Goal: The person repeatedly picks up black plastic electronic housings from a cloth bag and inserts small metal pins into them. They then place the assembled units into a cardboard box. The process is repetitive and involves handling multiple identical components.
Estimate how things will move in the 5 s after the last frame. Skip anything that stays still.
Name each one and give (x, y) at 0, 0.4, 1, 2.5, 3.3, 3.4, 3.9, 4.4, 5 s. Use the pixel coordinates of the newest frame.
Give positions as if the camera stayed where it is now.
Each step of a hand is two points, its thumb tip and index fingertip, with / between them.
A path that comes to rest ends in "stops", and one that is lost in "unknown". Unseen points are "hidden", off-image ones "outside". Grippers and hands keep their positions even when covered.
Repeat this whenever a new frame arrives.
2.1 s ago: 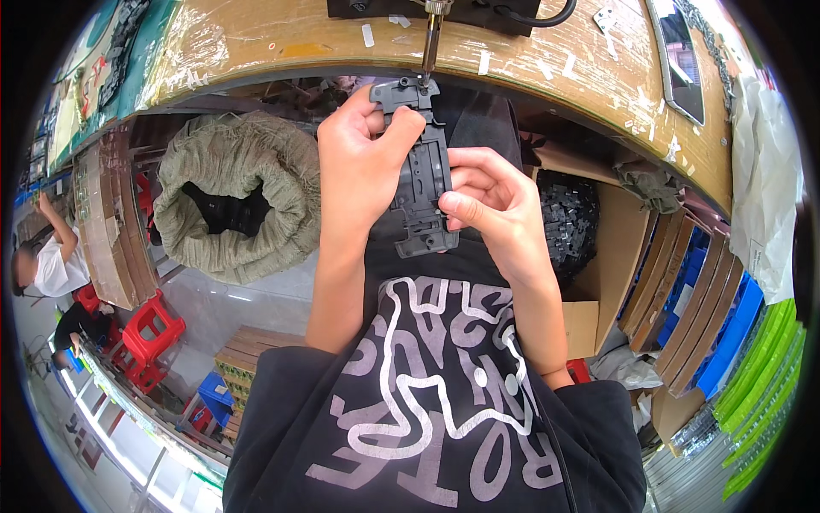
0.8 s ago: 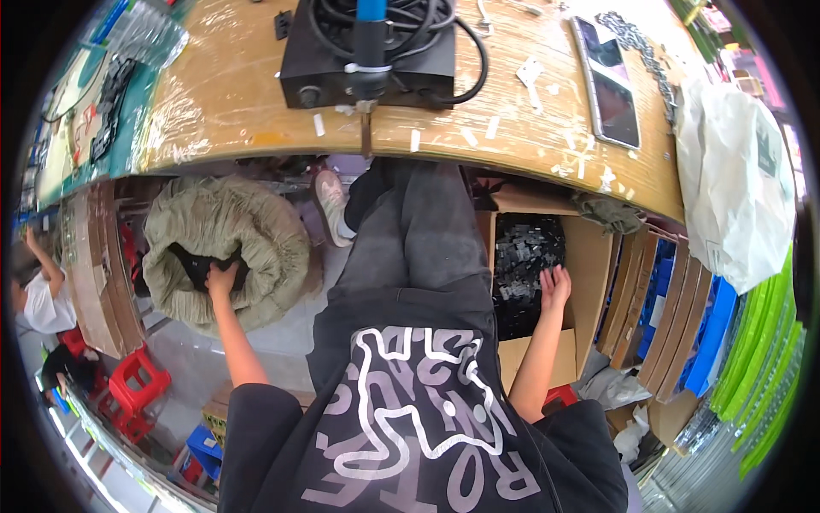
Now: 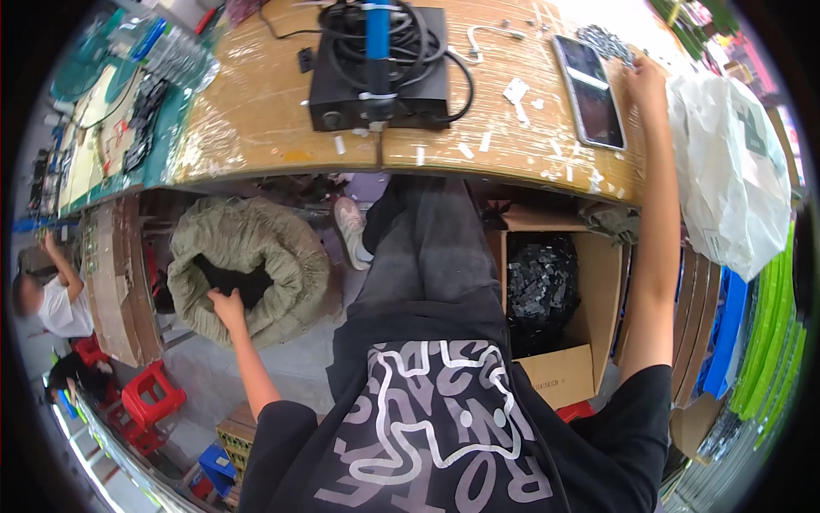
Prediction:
black plastic housing: hidden (223, 289) (238, 283) (397, 276) (399, 285) (399, 287) (398, 292) (398, 298) (398, 263)
small metal pin: hidden hidden (595, 149) (472, 259) (467, 261) (467, 264) (465, 268) (468, 271) (467, 263)
left hand: (235, 289)/(216, 286) (224, 290)/(214, 287) (216, 258)/(226, 253) (385, 286)/(377, 233) (386, 299)/(394, 268) (386, 302)/(394, 271) (384, 309)/(394, 279) (384, 316)/(395, 287) (309, 282)/(398, 243)
right hand: (631, 70)/(634, 64) (639, 72)/(638, 71) (588, 162)/(598, 144) (474, 262)/(486, 252) (468, 268)/(484, 247) (467, 268)/(483, 249) (463, 270)/(480, 259) (464, 273)/(484, 262) (462, 267)/(470, 255)

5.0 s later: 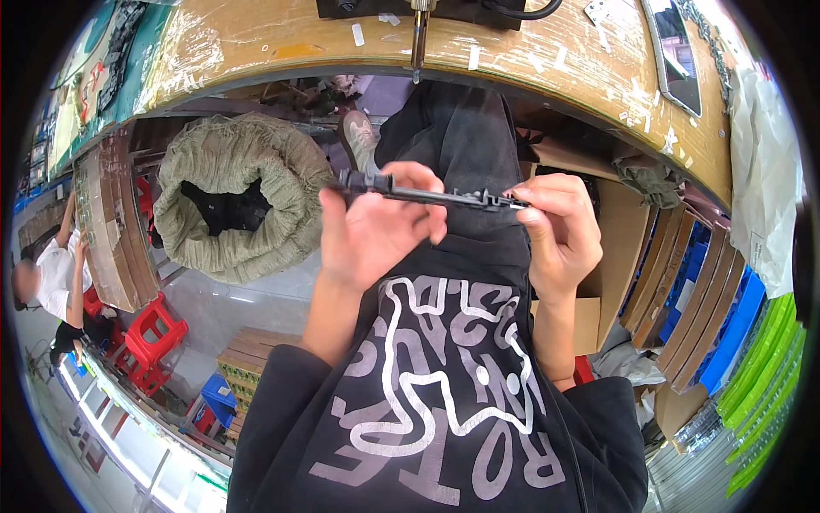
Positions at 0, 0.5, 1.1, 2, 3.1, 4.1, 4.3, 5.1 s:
black plastic housing: (429, 196) (391, 273) (416, 180) (421, 175) (418, 170) (418, 166) (418, 164) (422, 171)
left hand: (306, 220)/(429, 168) (431, 204)/(469, 229) (399, 117)/(400, 106) (403, 103)/(403, 86) (402, 99)/(403, 85) (401, 92)/(398, 77) (401, 92)/(400, 79) (405, 102)/(404, 89)
right hand: (510, 209)/(523, 195) (465, 233)/(474, 212) (454, 212)/(447, 167) (455, 215)/(441, 177) (452, 204)/(437, 173) (453, 198)/(437, 165) (454, 196)/(436, 166) (453, 206)/(438, 174)

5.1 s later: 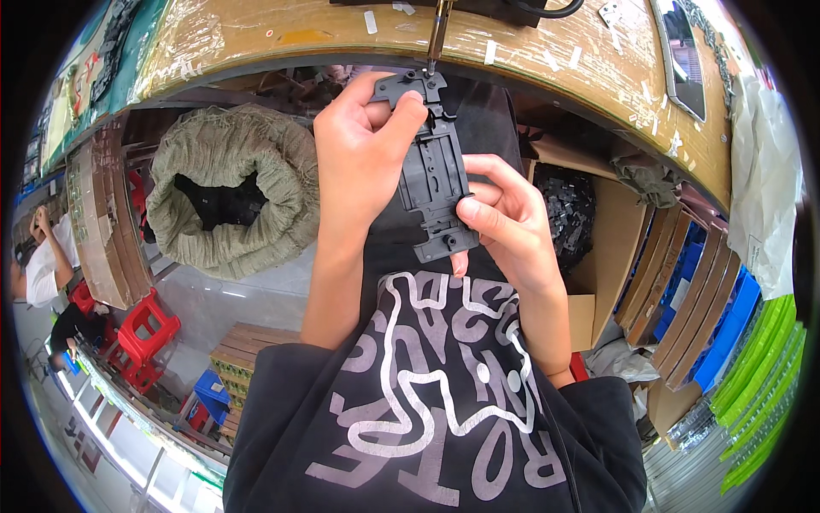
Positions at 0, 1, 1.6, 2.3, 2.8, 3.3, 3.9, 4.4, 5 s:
black plastic housing: hidden hidden hidden (212, 222) (195, 240) (163, 253) (387, 172) (436, 213) (462, 277)
small metal pin: hidden hidden hidden hidden hidden hidden (683, 109) (547, 195) (514, 209)
left hand: (416, 95)/(414, 82) (245, 175)/(241, 179) (263, 188)/(248, 182) (216, 217)/(207, 212) (194, 234)/(195, 233) (164, 241)/(161, 238) (332, 162)/(326, 131) (371, 234)/(375, 234) (407, 340)/(389, 338)
right hand: (464, 204)/(448, 171) (559, 211)/(564, 212) (553, 217)/(551, 215) (717, 113)/(721, 104) (677, 27)/(679, 21) (678, 30)/(681, 28) (684, 116)/(686, 104) (552, 201)/(560, 189) (528, 212)/(533, 207)

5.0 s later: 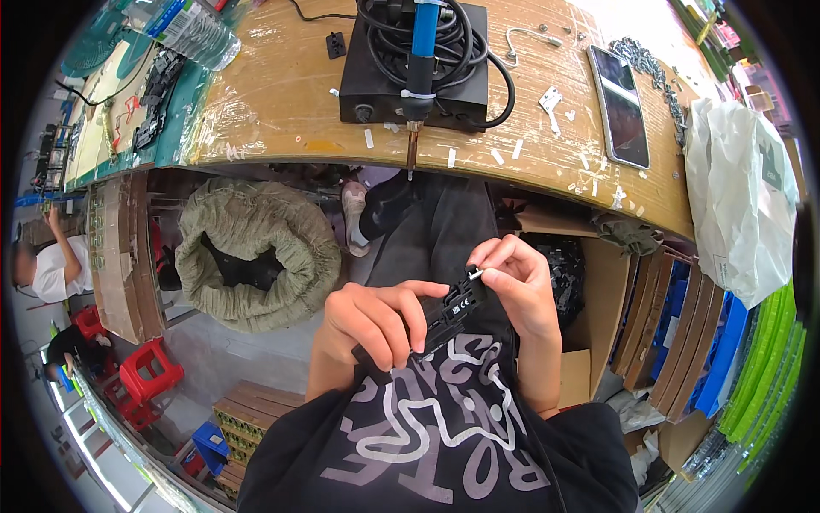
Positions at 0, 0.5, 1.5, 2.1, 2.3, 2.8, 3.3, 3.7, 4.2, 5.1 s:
black plastic housing: (433, 321) (435, 331) (424, 307) (420, 305) (417, 291) (413, 283) (411, 256) (412, 243) (414, 249) (411, 243)
small metal pin: (475, 273) (474, 290) (464, 270) hidden hidden hidden hidden hidden hidden hidden
left hand: (394, 362)/(382, 366) (390, 381)/(382, 377) (429, 275)/(434, 268) (431, 263)/(444, 268) (421, 249)/(425, 250) (407, 234)/(410, 237) (396, 206)/(402, 207) (398, 192)/(406, 188) stops
right hand: (486, 274)/(490, 270) (482, 288)/(487, 283) (473, 269)/(491, 256) (453, 264)/(466, 252) (452, 263)/(454, 246) (430, 294)/(427, 271) (422, 276)/(419, 247) (426, 260)/(421, 232) stops

